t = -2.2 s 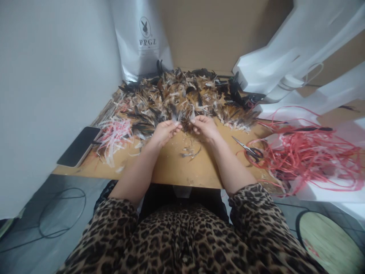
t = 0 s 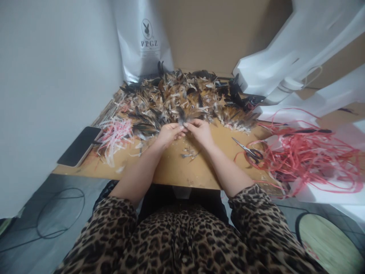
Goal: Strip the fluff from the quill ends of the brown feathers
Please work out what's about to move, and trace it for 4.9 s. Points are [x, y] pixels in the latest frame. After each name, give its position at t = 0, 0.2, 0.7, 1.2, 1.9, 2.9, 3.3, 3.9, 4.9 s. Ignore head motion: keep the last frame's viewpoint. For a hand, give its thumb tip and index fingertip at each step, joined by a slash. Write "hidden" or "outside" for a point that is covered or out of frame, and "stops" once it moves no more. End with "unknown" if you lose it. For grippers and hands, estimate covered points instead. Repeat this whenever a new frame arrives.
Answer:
bunch of brown feathers: [182, 117] [183, 118] [183, 120] [182, 120] [177, 119] [169, 116] stops
single brown feather: hidden hidden hidden hidden hidden [190, 129] [192, 126] [184, 136] [190, 138]
left hand: [186, 127]/[185, 128] [187, 129]/[187, 130] [188, 132]/[188, 134] [188, 130]/[187, 132] [182, 127]/[184, 126] [177, 122]/[178, 122] stops
right hand: [184, 124]/[186, 126] [185, 124]/[187, 127] [184, 127]/[188, 130] [185, 126]/[188, 129] [182, 129]/[183, 127] [189, 134]/[189, 135] [191, 130]/[192, 130] [188, 137]/[189, 139] [190, 140]/[192, 142]

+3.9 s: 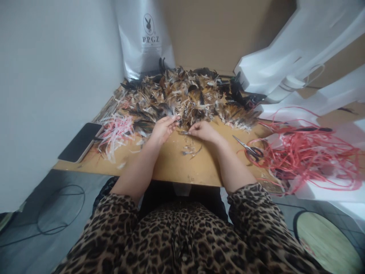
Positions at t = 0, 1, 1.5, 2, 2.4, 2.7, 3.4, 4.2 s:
bunch of brown feathers: [168, 111] [168, 111] [169, 112] [180, 116] [181, 116] [181, 116] [184, 115] [176, 114]
left hand: [176, 117]/[177, 117] [177, 118]/[177, 117] [178, 118]/[178, 118] [185, 125]/[185, 125] [185, 125]/[186, 126] [185, 125]/[185, 127] [187, 126]/[188, 128] [183, 122]/[183, 123]
right hand: [189, 134]/[190, 136] [191, 137]/[193, 140] [189, 133]/[188, 135] [187, 120]/[188, 122] [186, 120]/[187, 122] [185, 121]/[186, 123] [185, 121]/[189, 123] [204, 110]/[202, 109]

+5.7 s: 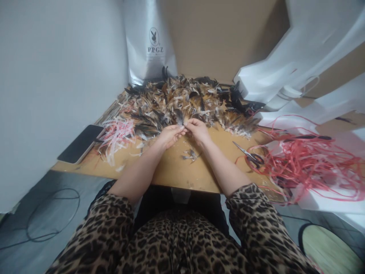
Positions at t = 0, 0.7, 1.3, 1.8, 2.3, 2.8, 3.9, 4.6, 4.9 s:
single brown feather: hidden [207, 109] [190, 121] [188, 123] [187, 124] [190, 121] hidden hidden hidden
right hand: [183, 123]/[186, 124] [208, 113]/[206, 112] [190, 122]/[192, 124] [188, 124]/[190, 127] [188, 124]/[191, 126] [188, 123]/[193, 126] [185, 125]/[189, 128] stops

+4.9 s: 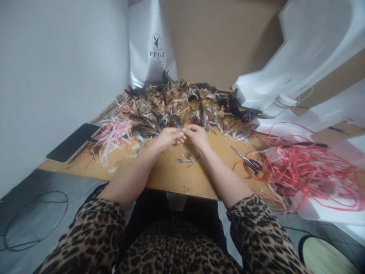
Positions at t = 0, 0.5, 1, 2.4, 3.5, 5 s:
bunch of brown feathers: [179, 123] [182, 123] [182, 123] [164, 115] [171, 119] [176, 121]
single brown feather: hidden hidden hidden [176, 117] [187, 124] [187, 123]
left hand: [186, 134]/[185, 136] [186, 135]/[186, 136] [186, 135]/[186, 137] [173, 120]/[174, 122] [180, 127]/[181, 126] [183, 130]/[184, 131]
right hand: [182, 129]/[185, 131] [182, 128]/[188, 136] [182, 129]/[188, 135] [180, 117]/[178, 117] [193, 121]/[194, 120] [184, 126]/[187, 128]

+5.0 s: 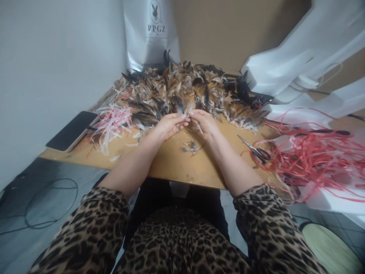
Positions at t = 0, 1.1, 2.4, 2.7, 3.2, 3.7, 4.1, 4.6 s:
bunch of brown feathers: [179, 107] [181, 106] [189, 114] [181, 105] [179, 105] [184, 107] stops
left hand: [187, 117]/[188, 118] [187, 118]/[188, 119] [191, 125]/[193, 125] [185, 117]/[187, 116] [185, 117]/[187, 116] [188, 119]/[189, 120] [189, 119]/[189, 121] [188, 121]/[188, 123]
right hand: [188, 112]/[191, 114] [186, 113]/[194, 116] [201, 104]/[202, 105] [195, 107]/[196, 112] [189, 113]/[191, 115] [188, 113]/[191, 116] stops

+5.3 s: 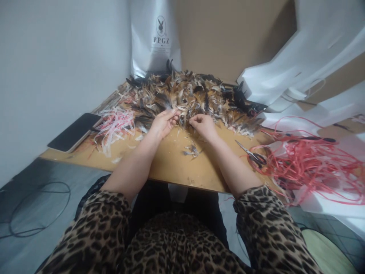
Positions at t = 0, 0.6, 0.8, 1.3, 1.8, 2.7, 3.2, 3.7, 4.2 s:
bunch of brown feathers: [167, 102] [166, 101] [169, 103] [177, 108] [178, 109] [183, 110] [183, 109] [170, 100] [171, 101]
single brown feather: [190, 122] [187, 118] [193, 114] [195, 113] [187, 114] hidden hidden hidden hidden
left hand: [176, 110]/[177, 110] [174, 110]/[175, 109] [177, 113]/[179, 112] [183, 120]/[185, 119] [183, 119]/[185, 118] [187, 122]/[187, 124] [188, 122]/[188, 124] [179, 109]/[178, 111] [178, 110]/[179, 112]
right hand: [190, 122]/[190, 123] [188, 119]/[189, 121] [198, 117]/[201, 118] [201, 114]/[201, 114] [188, 114]/[191, 118] [187, 114]/[191, 118] [186, 115]/[190, 120] [194, 115]/[193, 116] [186, 119]/[185, 121]

